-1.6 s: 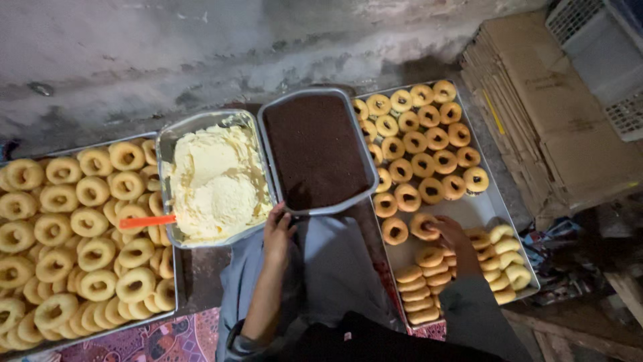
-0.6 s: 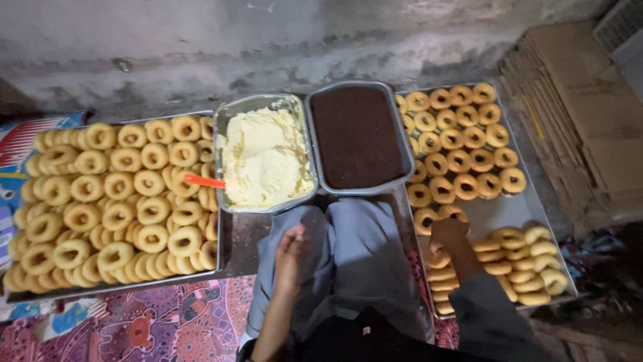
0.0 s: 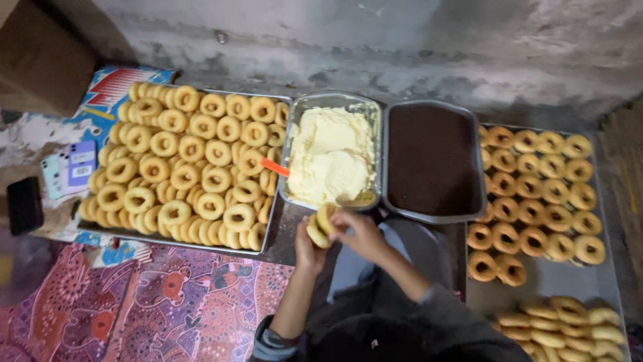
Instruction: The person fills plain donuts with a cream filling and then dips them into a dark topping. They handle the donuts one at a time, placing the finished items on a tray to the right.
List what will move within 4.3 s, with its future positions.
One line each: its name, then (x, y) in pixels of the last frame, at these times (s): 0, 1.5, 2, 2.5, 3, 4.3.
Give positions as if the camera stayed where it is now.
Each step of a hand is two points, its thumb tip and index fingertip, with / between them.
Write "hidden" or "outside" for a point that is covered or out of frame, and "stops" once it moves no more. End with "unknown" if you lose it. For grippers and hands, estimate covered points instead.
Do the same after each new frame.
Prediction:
golden ring donut: (328, 218) (333, 206) (350, 186) (438, 204) (446, 194) (538, 281)
golden ring donut: (318, 232) (313, 218) (326, 216) (402, 200) (422, 189) hidden
left hand: (305, 216)/(322, 213) (295, 214)/(312, 206) (308, 215)/(323, 207) (400, 196)/(401, 204) (411, 186)/(420, 181) (398, 203)/(402, 199)
right hand: (333, 234)/(335, 219) (339, 222)/(333, 213) (354, 200)/(348, 191) (441, 209)/(440, 200) (462, 197)/(461, 185) (557, 274)/(553, 266)

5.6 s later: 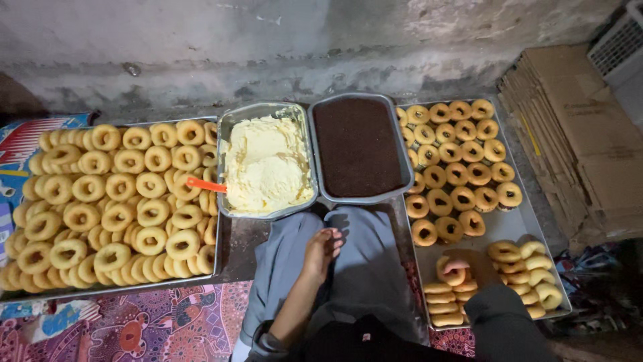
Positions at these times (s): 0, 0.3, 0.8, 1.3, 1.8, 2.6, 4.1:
golden ring donut: (452, 270) (413, 245) (324, 213) (263, 232) (247, 196) (267, 184) (330, 183)
golden ring donut: hidden hidden (302, 235) (251, 236) (238, 226) (246, 224) (301, 221)
left hand: (328, 233)/(335, 231) (345, 243)/(346, 234) (295, 229)/(303, 229) (240, 235)/(256, 224) (216, 226)/(234, 215) (230, 225)/(241, 214) (287, 217)/(300, 209)
right hand: (439, 269)/(442, 268) (411, 242)/(405, 240) (317, 218)/(325, 205) (259, 245)/(261, 230) (243, 209)/(238, 198) (263, 194)/(258, 184) (330, 189)/(331, 181)

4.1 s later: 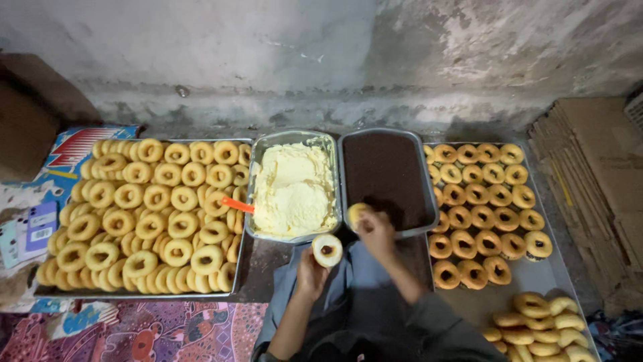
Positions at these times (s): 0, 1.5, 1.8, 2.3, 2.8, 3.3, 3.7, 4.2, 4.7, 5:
golden ring donut: (360, 215) (468, 227) (547, 275) (522, 273) stops
golden ring donut: hidden (538, 308) (538, 308) (538, 308) (546, 313) (387, 253) (298, 212) (292, 213) (294, 207) (276, 235)
golden ring donut: hidden hidden hidden hidden hidden (378, 259) (283, 243) (275, 246) (279, 242) (274, 243)
left hand: (313, 245)/(326, 238) (383, 211)/(368, 193) (380, 214)/(367, 194) (375, 216)/(364, 200) (371, 223)/(362, 208) (372, 239)/(375, 236) (265, 238)/(281, 230) (255, 241)/(270, 231) (262, 243)/(273, 232) (263, 241)/(275, 230)
right hand: (360, 222)/(361, 214) (476, 230)/(479, 226) (554, 269)/(562, 272) (529, 272)/(538, 269) (544, 303)/(560, 305) (377, 255)/(381, 242) (296, 226)/(293, 216) (292, 224)/(287, 217) (294, 217)/(288, 210) (289, 247)/(281, 240)

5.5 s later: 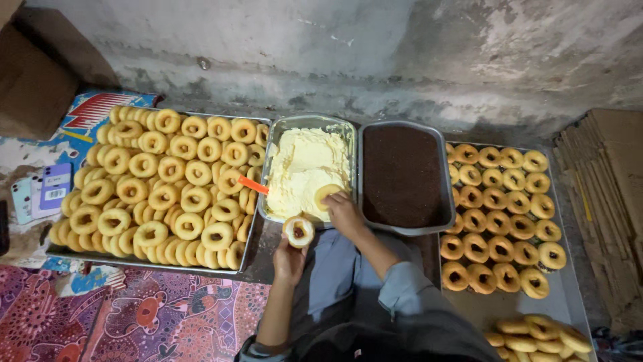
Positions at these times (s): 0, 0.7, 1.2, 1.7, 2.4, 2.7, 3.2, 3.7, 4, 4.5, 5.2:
golden ring donut: (329, 197) (422, 203) (412, 187) (509, 241) (573, 294) (568, 290) stops
golden ring donut: (298, 231) (400, 201) (398, 201) hidden hidden hidden hidden hidden hidden hidden hidden
golden ring donut: hidden hidden hidden hidden hidden hidden hidden (409, 262) (322, 240) (281, 223) (313, 197)
golden ring donut: hidden hidden hidden hidden hidden hidden hidden (394, 265) (309, 234) (282, 237) (289, 229)
left hand: (286, 234)/(296, 224) (398, 205)/(395, 203) (393, 197)/(403, 193) (411, 205)/(392, 177) (396, 215)/(384, 194) (386, 224)/(374, 205) (377, 236)/(368, 218) (381, 249)/(392, 247) (294, 230)/(310, 224) (267, 231)/(283, 221) (275, 232)/(286, 221)
right hand: (326, 209)/(319, 202) (433, 200)/(429, 195) (418, 195)/(419, 187) (525, 247)/(522, 240) (572, 294)/(575, 298) (510, 307)/(516, 304) (470, 334)/(472, 330) (403, 260)/(407, 246) (326, 250)/(325, 235) (291, 234)/(287, 226) (313, 210)/(308, 204)

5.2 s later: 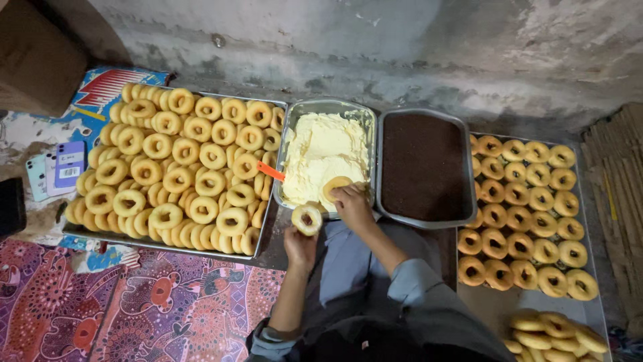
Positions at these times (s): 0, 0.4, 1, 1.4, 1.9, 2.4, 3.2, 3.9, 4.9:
golden ring donut: (338, 190) (329, 211) (364, 210) (431, 205) (428, 192) (469, 232) (471, 304) stops
golden ring donut: (306, 219) (314, 224) (356, 219) (418, 198) (414, 200) hidden hidden hidden hidden
golden ring donut: hidden hidden hidden hidden hidden hidden hidden (430, 308) (321, 201)
golden ring donut: hidden hidden hidden hidden hidden hidden hidden (412, 316) (306, 229)
left hand: (292, 222)/(304, 212) (299, 221)/(313, 211) (344, 216)/(356, 209) (417, 208)/(412, 201) (405, 198)/(416, 193) (423, 204)/(421, 199) (364, 247)/(363, 237) (410, 289)/(420, 284) (298, 224)/(302, 217)
right hand: (334, 202)/(329, 195) (333, 228)/(328, 216) (377, 222)/(375, 211) (444, 206)/(443, 201) (443, 201)/(445, 195) (490, 237)/(486, 229) (480, 322)/(495, 313) (428, 322)/(439, 304) (319, 215)/(321, 203)

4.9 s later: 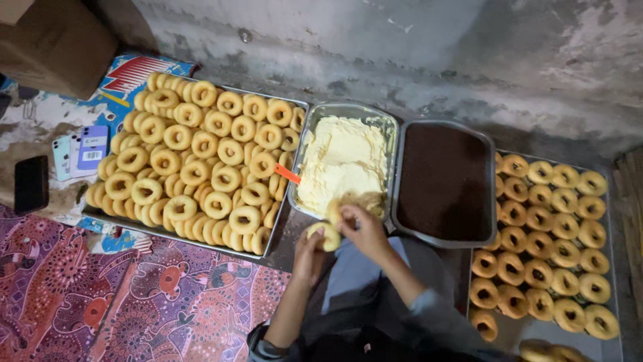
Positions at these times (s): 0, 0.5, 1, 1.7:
golden ring donut: (342, 210) (326, 202) (337, 203) (454, 220)
golden ring donut: (323, 236) (314, 220) (321, 223) (406, 228)
left hand: (315, 231)/(320, 223) (293, 214)/(311, 206) (304, 217)/(321, 211) (398, 222)/(405, 225)
right hand: (338, 224)/(341, 212) (328, 216)/(328, 205) (333, 223)/(331, 210) (444, 226)/(448, 217)

